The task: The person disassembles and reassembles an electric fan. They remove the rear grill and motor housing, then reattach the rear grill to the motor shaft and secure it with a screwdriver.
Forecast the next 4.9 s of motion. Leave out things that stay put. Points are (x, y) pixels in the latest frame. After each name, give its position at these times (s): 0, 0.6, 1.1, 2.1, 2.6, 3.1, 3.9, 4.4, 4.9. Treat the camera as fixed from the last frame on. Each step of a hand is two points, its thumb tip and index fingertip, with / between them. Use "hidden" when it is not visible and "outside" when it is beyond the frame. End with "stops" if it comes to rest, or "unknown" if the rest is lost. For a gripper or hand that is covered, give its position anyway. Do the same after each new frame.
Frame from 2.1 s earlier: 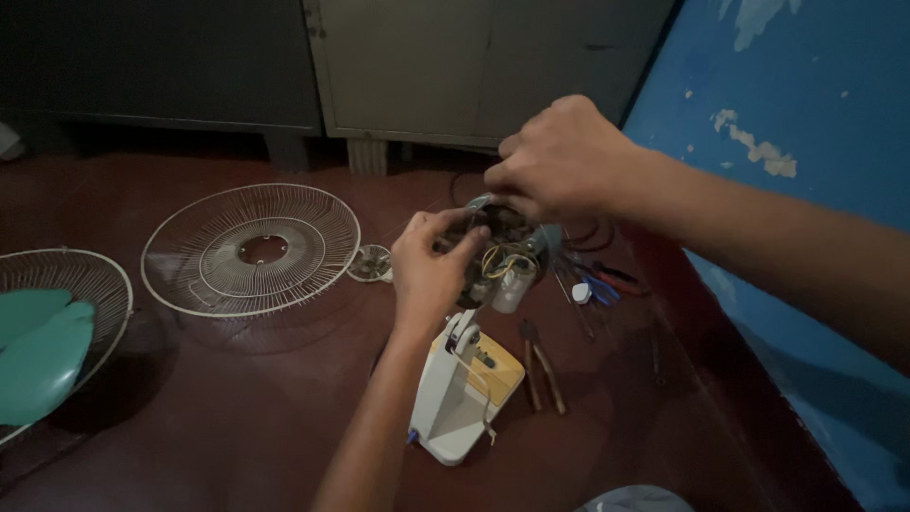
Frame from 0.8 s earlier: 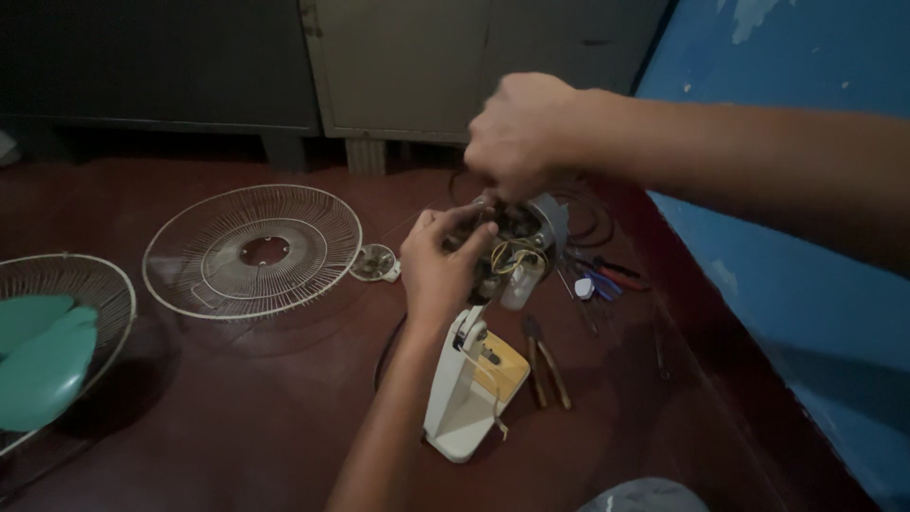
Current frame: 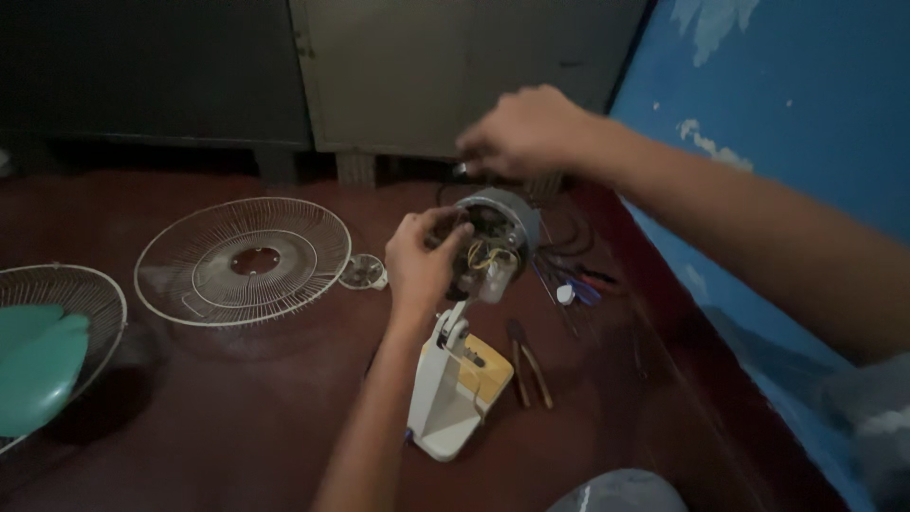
green-handled screwdriver: (469, 165) (470, 198) (472, 195) (475, 187) (461, 202) hidden hidden hidden (511, 121)
right hand: (478, 174)/(473, 166) (488, 203)/(474, 191) (495, 201)/(485, 195) (472, 223)/(491, 219) (483, 203)/(467, 194) (491, 201)/(489, 187) (484, 198)/(501, 192) (484, 191)/(458, 184) (481, 202)/(474, 192)

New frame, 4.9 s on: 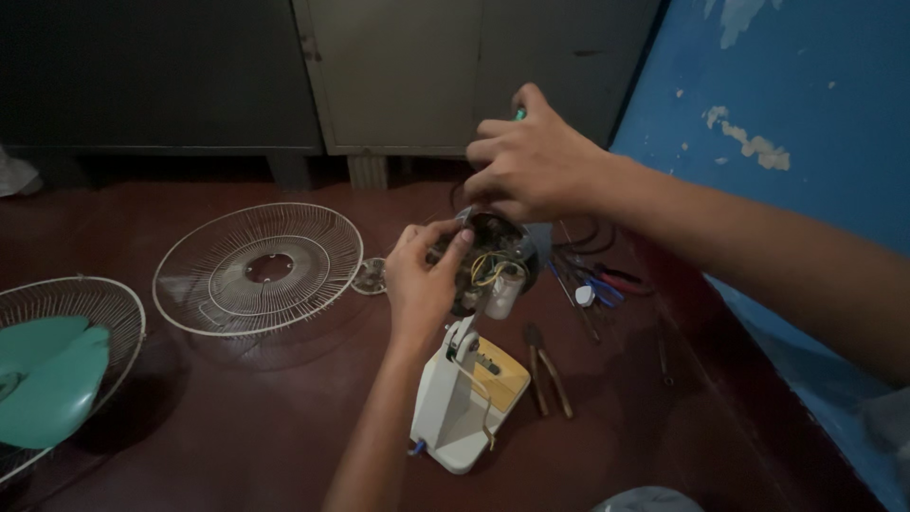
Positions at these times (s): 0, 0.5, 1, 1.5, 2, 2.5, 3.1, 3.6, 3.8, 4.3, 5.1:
green-handled screwdriver: (518, 119) (476, 115) (474, 149) (472, 181) (470, 211) (479, 213) hidden hidden hidden (472, 209) (476, 205)
right hand: (487, 209)/(480, 197) (473, 211)/(480, 203) (468, 218)/(509, 205) (480, 199)/(500, 195) (493, 215)/(477, 206) (483, 219)/(495, 207) (490, 214)/(510, 196) (475, 215)/(507, 225) (491, 196)/(498, 192) (486, 216)/(491, 204) (483, 214)/(493, 204)

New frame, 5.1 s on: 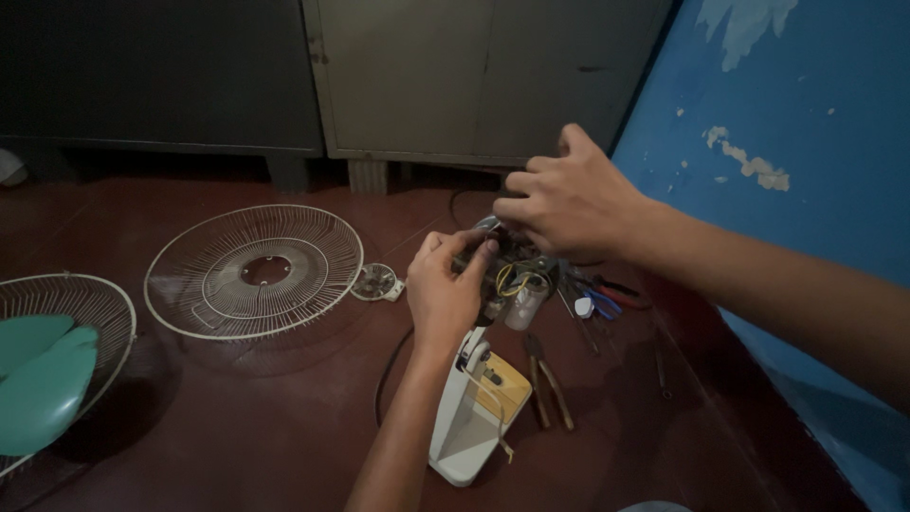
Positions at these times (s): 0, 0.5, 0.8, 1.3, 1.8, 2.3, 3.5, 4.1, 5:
green-handled screwdriver: (500, 218) hidden hidden hidden hidden hidden hidden hidden (583, 417)
left hand: (492, 242)/(484, 231) (492, 243)/(481, 231) (494, 241)/(483, 231) (491, 243)/(485, 223) (490, 242)/(483, 226) (491, 243)/(480, 226) (488, 244)/(477, 232) (494, 237)/(476, 230) (414, 269)/(396, 260)
right hand: (508, 226)/(517, 217) (517, 228)/(509, 209) (520, 225)/(522, 210) (513, 224)/(514, 220) (505, 225)/(514, 218) (506, 227)/(503, 216) (496, 235)/(505, 211) (491, 240)/(502, 230) (583, 391)/(577, 394)

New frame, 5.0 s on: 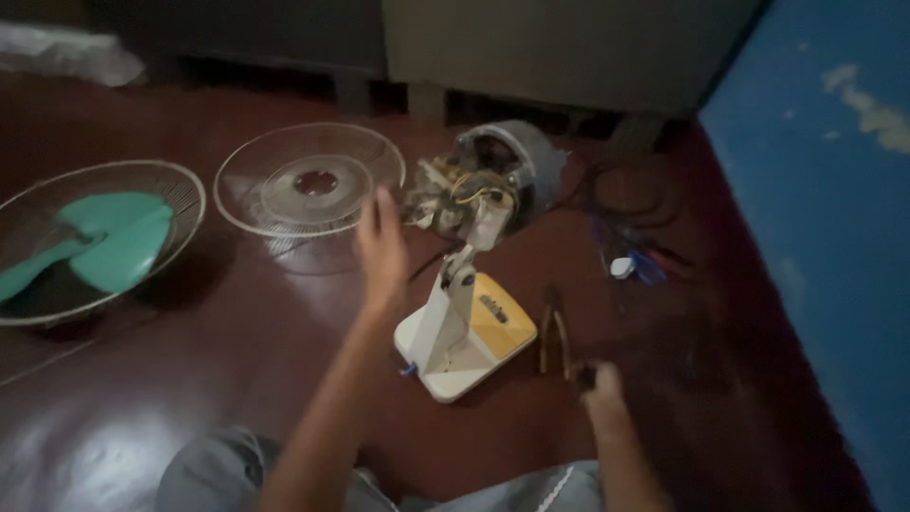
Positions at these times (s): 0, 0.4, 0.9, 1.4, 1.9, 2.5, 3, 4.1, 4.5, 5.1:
electric fan body with exposed motor and white-yellow base: (462, 262) (455, 276) (452, 262) (450, 253) (446, 255) (448, 262) (450, 265) (458, 262) (455, 257) (440, 263)
green-handled screwdriver: (584, 377) (564, 376) (564, 376) (560, 374) (557, 375) (561, 379) (561, 378) (563, 371) stops
left hand: (386, 187)/(380, 179) (479, 278)/(452, 263) (467, 272)/(459, 240) (470, 261)/(431, 224) (463, 262)/(426, 243) (462, 270)/(429, 246) (463, 272)/(433, 248) (495, 235)/(475, 231) (493, 237)/(472, 229) (475, 256)/(457, 230)
right hand: (589, 352)/(582, 354) (574, 358)/(563, 357) (575, 362)/(572, 359) (572, 357)/(566, 356) (568, 357)/(560, 357) (571, 358)/(566, 357) (571, 359)/(563, 355) (570, 346)/(561, 352) (571, 352)/(561, 349) (575, 354)/(567, 349)

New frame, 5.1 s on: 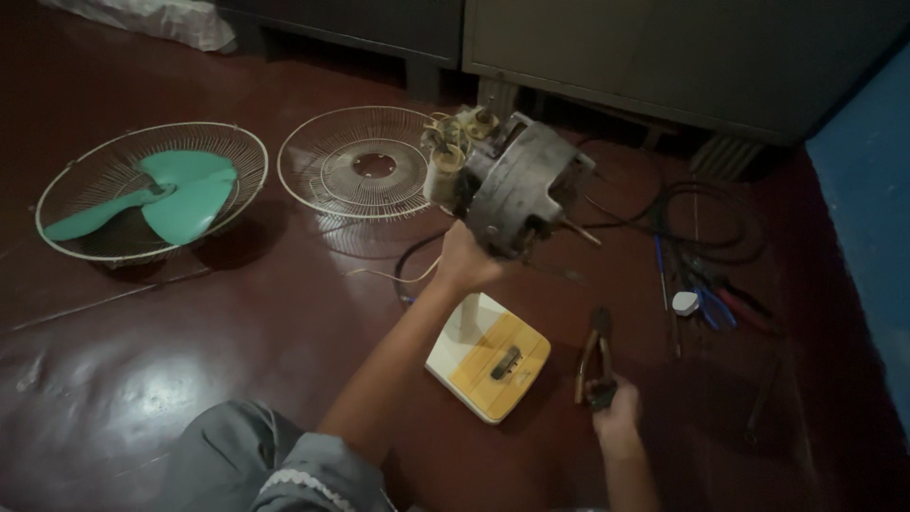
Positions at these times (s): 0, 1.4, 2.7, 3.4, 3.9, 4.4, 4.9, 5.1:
electric fan body with exposed motor and white-yellow base: (486, 256) (489, 317) stops
green-handled screwdriver: (601, 393) (127, 453) (152, 453) (163, 454) (168, 451) (161, 450) (321, 315) (459, 290)
white plastic motor cover: hidden outside (37, 418) (71, 429) (44, 427) (1, 438) (99, 340) (140, 304)
left hand: (524, 256)/(510, 224) outside (95, 462)/(89, 457) (117, 425)/(112, 430) (59, 439)/(75, 431) outside (57, 373)/(91, 364) (84, 333)/(117, 320)
right hand: (616, 379)/(607, 371) (110, 431)/(108, 427) (138, 427)/(134, 432) (155, 431)/(151, 436) (157, 427)/(153, 433) (142, 436)/(147, 442) (292, 314)/(308, 316) (433, 282)/(447, 279)

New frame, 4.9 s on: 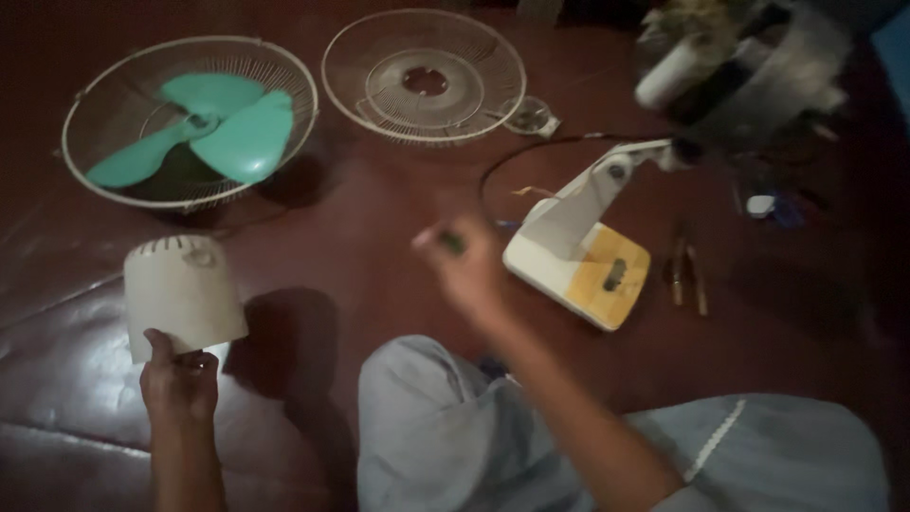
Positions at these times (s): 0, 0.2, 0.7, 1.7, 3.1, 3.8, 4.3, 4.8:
electric fan body with exposed motor and white-yellow base: (626, 168) (626, 168) (627, 163) (682, 211) (747, 347) (747, 347) (656, 226) (615, 230)
green-handled screwdriver: (449, 242) (589, 202) hidden hidden outside hidden hidden hidden
white plastic motor cover: (182, 296) (222, 253) (386, 152) (577, 192) (826, 209) (305, 234) (179, 324) (179, 326)
left hand: (147, 334)/(172, 322) (169, 289)/(193, 272) (297, 176)/(339, 151) (509, 132)/(578, 135) (702, 75)/(714, 131) (215, 223)/(237, 214) (249, 302)/(233, 312) (246, 341)/(213, 344)
right hand: (420, 243)/(433, 244) (561, 197)/(573, 193) (593, 149)/(627, 147) (670, 239)/(662, 201) outside (741, 229)/(735, 225) (660, 244)/(665, 228) (630, 234)/(654, 217)

